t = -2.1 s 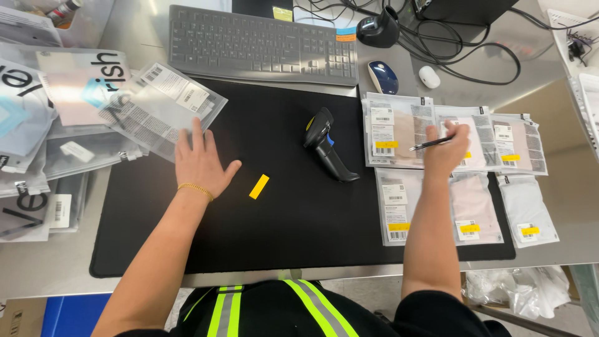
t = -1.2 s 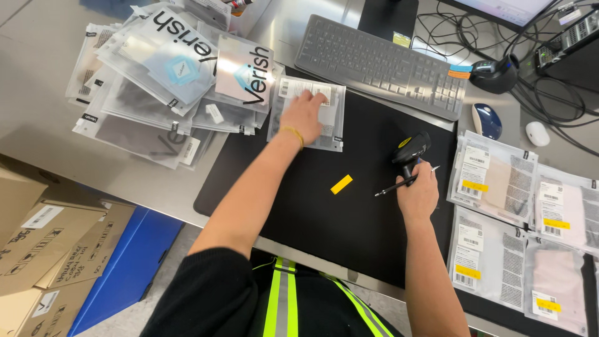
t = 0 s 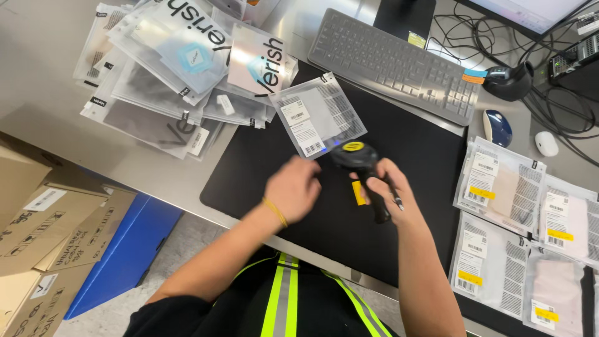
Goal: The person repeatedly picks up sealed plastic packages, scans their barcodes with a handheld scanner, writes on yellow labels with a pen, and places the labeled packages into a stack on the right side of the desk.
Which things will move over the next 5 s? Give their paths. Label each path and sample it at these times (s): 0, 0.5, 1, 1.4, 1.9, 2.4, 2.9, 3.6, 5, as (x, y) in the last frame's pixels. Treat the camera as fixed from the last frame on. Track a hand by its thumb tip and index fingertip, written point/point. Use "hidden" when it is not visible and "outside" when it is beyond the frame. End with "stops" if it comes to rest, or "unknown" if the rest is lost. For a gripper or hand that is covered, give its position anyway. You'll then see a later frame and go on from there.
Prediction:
black pen: (394, 194) (377, 181) (360, 204) (353, 200) (390, 204) stops
black handheld barcode scanner: (365, 173) (373, 152) (418, 167) stops
yellow sticky label pad: (359, 193) (348, 194) (350, 196) (350, 194) (351, 190) (353, 185) (352, 186) (352, 187) (346, 190)
left hand: (315, 183)/(313, 166) (345, 231)/(351, 198) (333, 227)/(347, 201) (333, 226)/(347, 199) stops
right hand: (370, 179)/(383, 179) (366, 173)/(387, 168) (360, 189)/(375, 193) (352, 186)/(364, 192) (357, 191)/(358, 190) (355, 189)/(359, 193) (357, 188)/(361, 191) (366, 181)/(369, 184) (357, 191)/(362, 195)

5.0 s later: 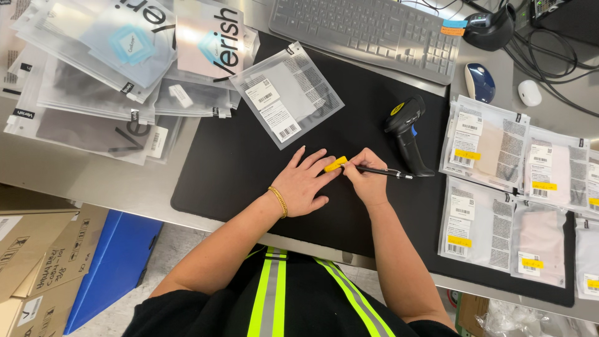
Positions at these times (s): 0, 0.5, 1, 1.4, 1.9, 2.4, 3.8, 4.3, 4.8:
black pen: (379, 171) (382, 171) (374, 182) (348, 188) (310, 121) (336, 85) (431, 142) outside outside
yellow sticky label: hidden hidden (335, 165) (329, 166) (278, 124) (279, 123) (407, 132) (577, 169) (587, 194)
frosted package with gray garment: (286, 95) (286, 95) (286, 95) (286, 95) (286, 95) (286, 93) (386, 87) outside outside
left hand: (325, 202)/(337, 170) (325, 203)/(337, 171) (325, 202)/(335, 173) (325, 203)/(335, 172) (313, 167)/(300, 139) (320, 164)/(300, 130) (329, 134)/(330, 129) (354, 150)/(354, 131) (259, 132)/(258, 119)
right hand: (347, 164)/(352, 168) (352, 162)/(357, 166) (361, 158)/(354, 155) (341, 165)/(348, 168) (297, 113)/(308, 108) (318, 95)/(340, 84) (402, 115)/(428, 119) outside outside

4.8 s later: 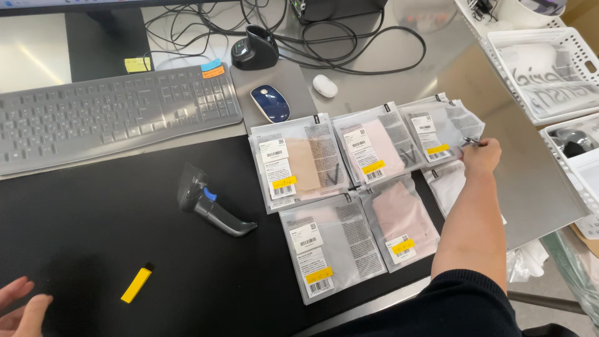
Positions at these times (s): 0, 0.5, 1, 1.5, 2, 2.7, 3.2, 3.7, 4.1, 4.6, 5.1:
black pen: (475, 142) (342, 168) (210, 218) (212, 226) (211, 230) (96, 327) (199, 253) (157, 313) (166, 299) (164, 295) (150, 329)
black handheld barcode scanner: (206, 201) (206, 201) (211, 203) (209, 204) (209, 207) (66, 336) (194, 231) (199, 228) stops
yellow sticky label pad: (137, 285) (137, 285) (137, 285) (137, 285) (137, 285) (137, 285) (137, 285) (145, 295) (151, 292) (142, 292) (143, 308)
yellow sticky label: (437, 149) hidden hidden hidden hidden hidden (434, 194) stops
frosted package with gray garment: (444, 131) hidden hidden hidden hidden hidden (424, 197) stops
frosted package with pink garment: outside outside outside outside (21, 279) (35, 266) stops
left hand: (45, 289)/(32, 276) (21, 294)/outside outside outside (92, 282)/(86, 271) outside/(137, 312) outside/(109, 305) outside/(139, 317) outside/(143, 316) outside/(135, 318) outside/(132, 331)
right hand: (463, 146)/(477, 143) (307, 173)/(328, 150) (198, 226)/(214, 210) (204, 225)/(213, 222) (203, 225)/(210, 220) outside/(83, 331) (181, 256)/(201, 245) (142, 298)/(157, 293) (150, 294)/(166, 289) (145, 287)/(156, 282) (143, 316)/(135, 311)

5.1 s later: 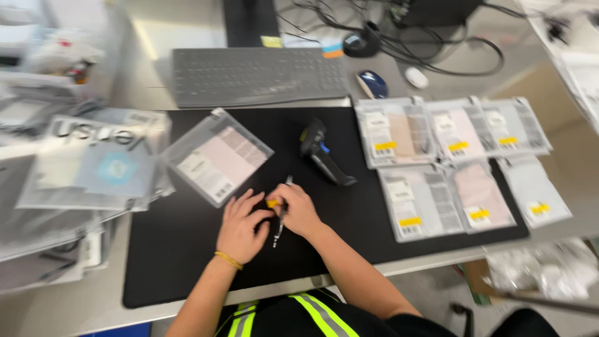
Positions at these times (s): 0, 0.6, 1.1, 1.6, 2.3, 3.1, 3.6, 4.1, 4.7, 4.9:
black pen: (282, 213) (279, 204) (451, 139) (457, 144) (207, 191) (268, 171) (283, 147) (293, 141) (298, 140) (298, 141)
yellow sticky label pad: (273, 202) (272, 197) (261, 205) stops
frosted package with pink garment: (218, 157) (218, 157) (205, 154) (203, 157) (204, 139) (224, 170) (245, 177) (253, 174) stops
frosted package with pink garment and yellow label: (459, 131) (459, 131) (454, 118) (453, 124) (217, 168) (215, 169) (233, 164) (240, 160) (244, 154) (244, 155)
left hand: (266, 226)/(269, 214) (265, 228)/(270, 205) (218, 177)/(165, 160) (210, 177)/(172, 176) (186, 173)/(198, 169) (197, 174)/(207, 171) (210, 176)/(226, 174) (217, 169)/(235, 172) stops
right hand: (275, 205)/(275, 197) (274, 195)/(278, 191) (442, 131)/(459, 122) (452, 149)/(453, 140) (213, 175)/(219, 169) (249, 161)/(255, 139) (263, 138)/(264, 137) (272, 134)/(274, 136) (277, 132)/(279, 133) (277, 133)/(279, 133)

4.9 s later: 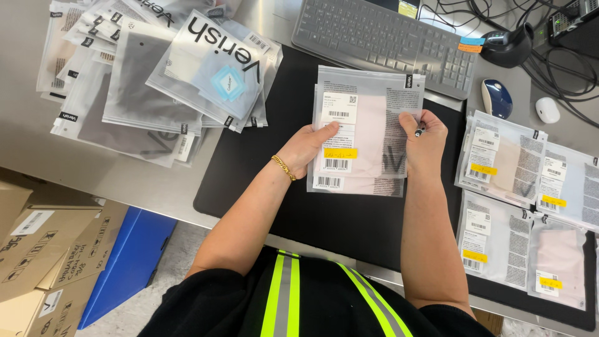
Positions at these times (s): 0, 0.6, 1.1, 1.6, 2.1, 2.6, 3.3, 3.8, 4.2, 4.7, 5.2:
black pen: (419, 130) (421, 129) (409, 131) (403, 151) (505, 182) (582, 198) (406, 171) (413, 163) (417, 195) (362, 204) (417, 180)
black handheld barcode scanner: (431, 146) (431, 146) (431, 146) (431, 146) (431, 146) (431, 146) (408, 146) (416, 141) (393, 169) (336, 192) (423, 159)
frosted package with pink garment: (359, 143) (360, 142) (352, 146) (349, 157) (424, 139) (527, 174) hidden hidden hidden hidden hidden
frosted package with pink garment and yellow label: (368, 123) (368, 122) (357, 132) (359, 150) (446, 136) (531, 169) hidden hidden (578, 195) stops
frosted package with light blue garment: (211, 70) (211, 70) (211, 70) (211, 70) (211, 70) (211, 70) (197, 74) (320, 100) (306, 123) stops
left hand: (337, 124)/(346, 133) (338, 125)/(347, 132) (325, 124)/(338, 130) (320, 130)/(326, 132) (385, 146)/(387, 122) (283, 134)/(275, 114) (188, 78)/(154, 50) (294, 106)/(294, 107) (285, 205)/(296, 185) (289, 205)/(289, 174) (335, 209)/(348, 195)
right hand: (402, 114)/(402, 114) (402, 114)/(403, 113) (391, 122)/(391, 120) (384, 138)/(386, 129) (475, 168)/(493, 168) (577, 197)/outside (388, 172)/(413, 164) (400, 164)/(421, 159) (392, 181)/(405, 178) (344, 192)/(354, 193) (406, 172)/(431, 175)

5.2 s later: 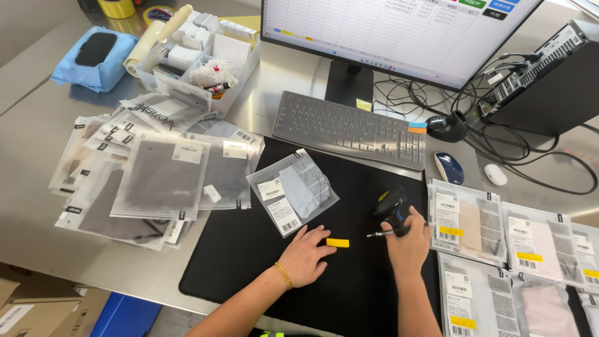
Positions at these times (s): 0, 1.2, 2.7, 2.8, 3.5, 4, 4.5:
black pen: (393, 231) (371, 245) (379, 245) (371, 243) (380, 242) stops
yellow sticky label pad: (338, 242) (333, 229) (334, 232) stops
right hand: (382, 224)/(403, 225) (345, 238)/(345, 237) (352, 230)/(354, 233) (350, 226)/(352, 226) (345, 236)/(350, 238) stops

